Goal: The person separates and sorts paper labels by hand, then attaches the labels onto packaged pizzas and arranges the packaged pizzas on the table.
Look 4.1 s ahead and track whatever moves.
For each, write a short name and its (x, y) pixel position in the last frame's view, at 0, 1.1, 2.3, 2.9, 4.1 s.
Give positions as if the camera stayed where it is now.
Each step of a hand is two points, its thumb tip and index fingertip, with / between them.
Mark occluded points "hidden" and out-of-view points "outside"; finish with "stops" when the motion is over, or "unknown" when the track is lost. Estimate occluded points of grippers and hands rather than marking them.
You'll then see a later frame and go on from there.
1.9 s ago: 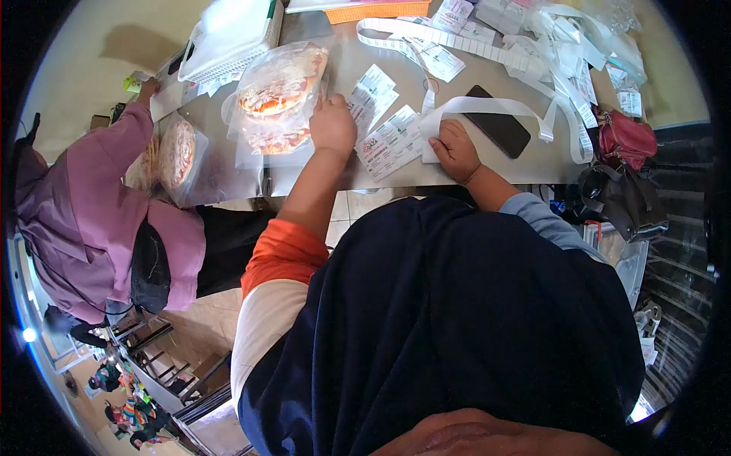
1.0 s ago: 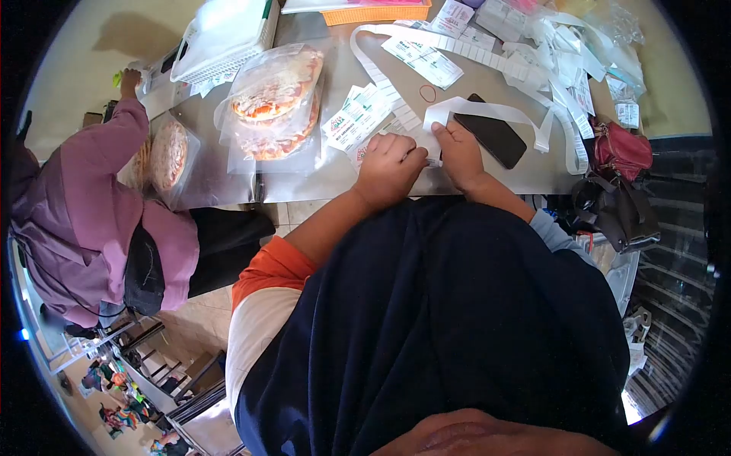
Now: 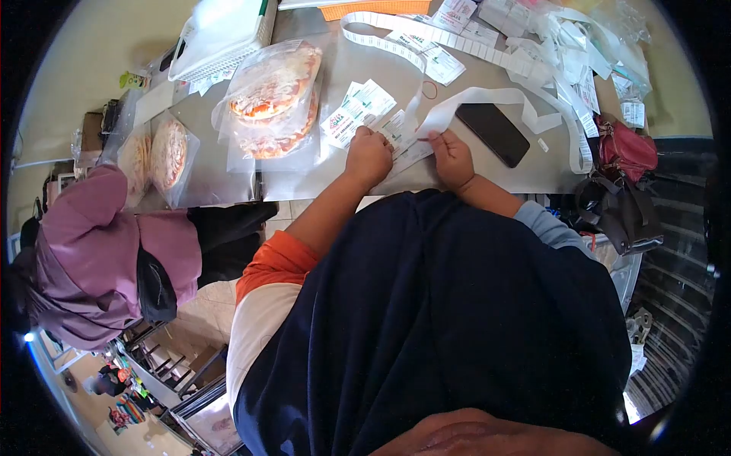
long white sticker strip: (443, 114) (425, 128) (436, 90) (417, 109) (408, 107)
left hand: (389, 148)/(384, 145) (373, 155)/(360, 146) (423, 133)/(417, 112) (411, 134)/(404, 131) (404, 145)/(401, 131)
right hand: (431, 133)/(423, 134) (416, 149)/(409, 135) (435, 101)/(429, 121) (424, 98)/(425, 122) (410, 116)/(417, 127)

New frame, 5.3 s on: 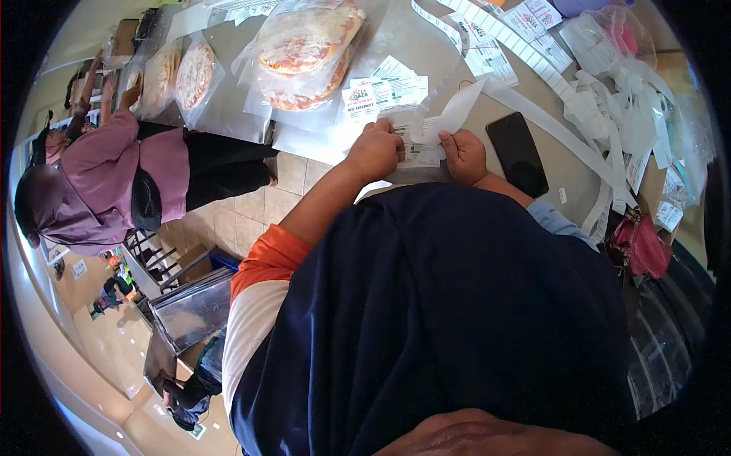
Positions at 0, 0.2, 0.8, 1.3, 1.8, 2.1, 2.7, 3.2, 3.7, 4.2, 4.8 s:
long white sticker strip: (452, 116) (454, 117) (456, 117) (470, 115) (487, 104) (484, 94) (458, 98) (469, 96) (465, 105) (467, 107) (490, 106)
printed paper label: (411, 137) (411, 137) (414, 138) (410, 136) (398, 111) (387, 94) (387, 93) hidden hidden hidden hidden
left hand: (398, 156)/(399, 151) (399, 158)/(398, 150) (394, 160)/(391, 132) (381, 145)/(378, 129) (372, 115)/(368, 117) (360, 97)/(344, 85) (430, 140)/(441, 127) (399, 136)/(393, 135) (401, 148)/(393, 143) (398, 152)/(385, 124) (393, 162)/(378, 121)
right hand: (440, 135)/(446, 146) (441, 135)/(445, 145) (446, 135)/(446, 142) (466, 123)/(452, 124) (491, 110)/(473, 115) (495, 93)/(482, 108) (454, 107)/(451, 128) (479, 89)/(467, 105) (462, 109)/(448, 122) (468, 111)/(454, 119) (516, 99)/(496, 107)

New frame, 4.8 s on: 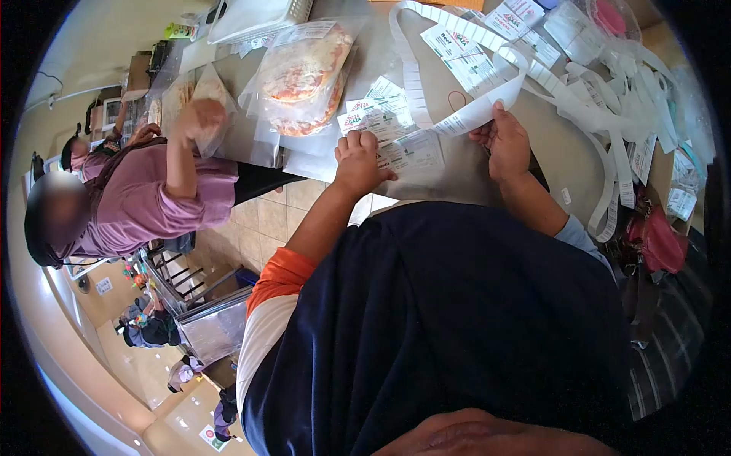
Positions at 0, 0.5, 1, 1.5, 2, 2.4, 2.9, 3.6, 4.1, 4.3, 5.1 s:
long white sticker strip: (474, 114) (488, 108) (496, 118) (442, 137) (434, 145) (460, 131) (451, 136) (457, 136) (467, 143) (471, 147) (453, 153)
printed paper label: (408, 150) (405, 135) (391, 120) hidden hidden hidden hidden hidden hidden hidden hidden
printed paper label: hidden hidden (406, 163) (406, 163) (406, 163) (406, 163) (406, 163) (406, 163) (408, 161) (403, 144) (362, 129)
left hand: (391, 177)/(373, 140) (378, 157)/(369, 144) (368, 122)/(361, 114) (399, 166)/(398, 156) (402, 175)/(396, 170) (400, 160)/(397, 155) (408, 168)/(403, 161) (396, 176)/(381, 150) (389, 166)/(379, 153) (382, 141)/(379, 136) (415, 167)/(417, 163)
right hand: (499, 103)/(481, 113) (508, 102)/(492, 113) (501, 122)/(483, 133) (448, 134)/(440, 152) (448, 139)/(433, 160) (456, 136)/(450, 148) (441, 142)/(441, 153) (440, 140)/(440, 151) (468, 146)/(457, 158) (473, 150)/(460, 162) (479, 143)/(460, 156)

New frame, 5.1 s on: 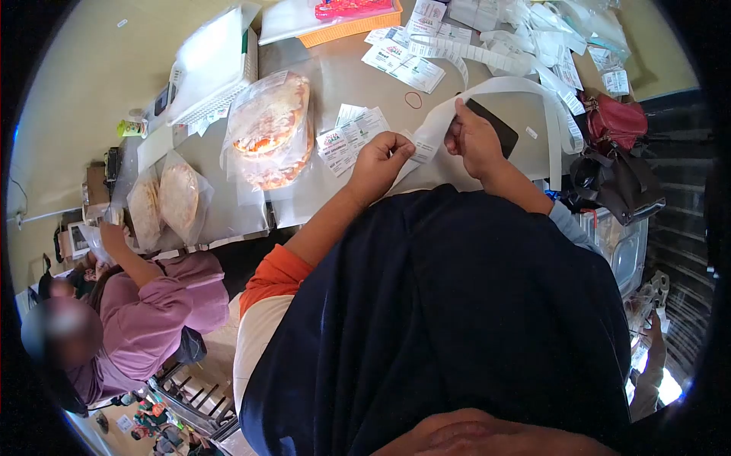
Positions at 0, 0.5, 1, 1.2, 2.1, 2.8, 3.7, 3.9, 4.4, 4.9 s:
long white sticker strip: (436, 123) (433, 120) (433, 119) (445, 113) (459, 115) (461, 120) (464, 109) (457, 110) (430, 119) (429, 122)
printed paper label: hidden hidden hidden (403, 155) (403, 155) (403, 155) (382, 125) (365, 131) (347, 137) hidden
left hand: (411, 151)/(410, 150) (416, 157)/(417, 145) (409, 155)/(409, 150) (389, 152)/(384, 153) (397, 169)/(390, 170) (398, 177)/(380, 164) (355, 145)/(348, 148) (337, 135)/(333, 134) (412, 159)/(410, 144) (411, 167)/(413, 159)
right hand: (453, 103)/(443, 122) (427, 134)/(428, 148) (428, 124)/(425, 140) (445, 111)/(448, 128) (479, 109)/(463, 117) (471, 116)/(457, 126) (484, 104)/(470, 117) (466, 106)/(457, 120) (431, 128)/(433, 149) (427, 132)/(427, 152)

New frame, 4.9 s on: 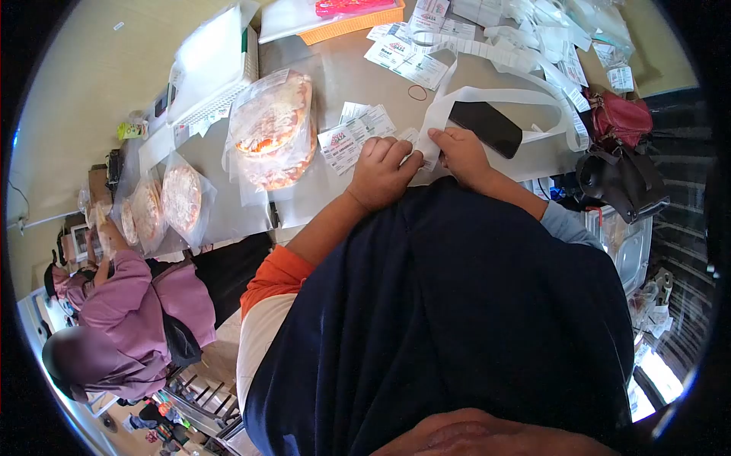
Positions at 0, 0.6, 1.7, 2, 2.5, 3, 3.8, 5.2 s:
long white sticker strip: (435, 121) (444, 117) (491, 64) stops
fanned bunch of paper labels: (354, 132) (354, 132) (354, 132) (368, 130) (352, 132) (342, 135) (318, 141) (316, 143)
left hand: (417, 167)/(419, 159) (402, 169)/(395, 167) (396, 173)/(377, 162) (367, 158)/(348, 125) (364, 161)/(330, 129) (366, 162)/(332, 136) (333, 155)/(321, 147) (315, 160)/(318, 156)
right hand: (433, 131)/(433, 151) (449, 118)/(451, 134) (425, 169)/(425, 163) (419, 182)/(399, 156) (415, 184)/(392, 154) (411, 176)/(398, 156) (409, 182)/(399, 163) (401, 122)/(398, 125)

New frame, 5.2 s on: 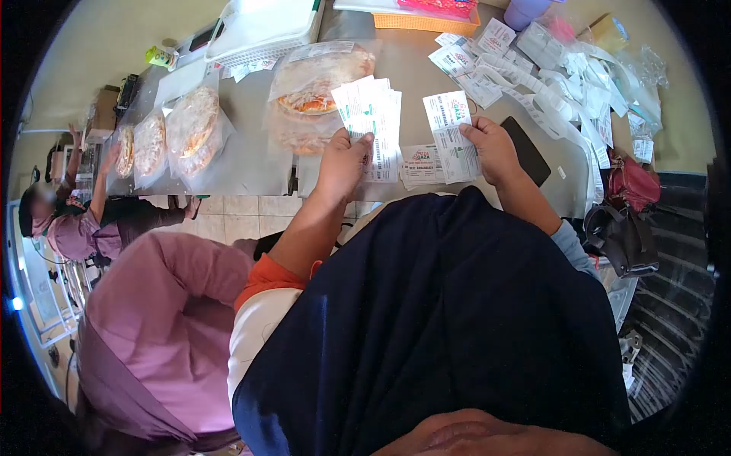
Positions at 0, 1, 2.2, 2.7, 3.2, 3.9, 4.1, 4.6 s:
fanned bunch of paper labels: (371, 120) (460, 127) (460, 127) (460, 127) (460, 127) (460, 134) (462, 135) (460, 127)
printed paper label: (452, 137) (434, 149) (463, 158) (406, 153) (321, 100) (323, 78) stops
pizza in clear plastic bag: (194, 120) (194, 120) (283, 57) (314, 82) (311, 82) (324, 85) stops
pizza in clear plastic bag: (196, 138) (196, 138) (196, 138) (196, 138) (196, 138) (195, 134) (189, 142) (272, 68)
left hand: (370, 135)/(372, 132) (376, 123)/(385, 123) (215, 29)/(224, 18) (259, 111)/(256, 108) (263, 129)/(260, 133) (195, 166)/(194, 158) (149, 132)/(148, 125) (175, 44)/(181, 33)
right hand: (461, 127)/(455, 129) (443, 137)/(440, 135) (472, 153)/(477, 148) (408, 136)/(404, 145) (309, 116)/(307, 121) (452, 160)/(472, 140) (458, 172)/(485, 145) (475, 156)/(484, 151)

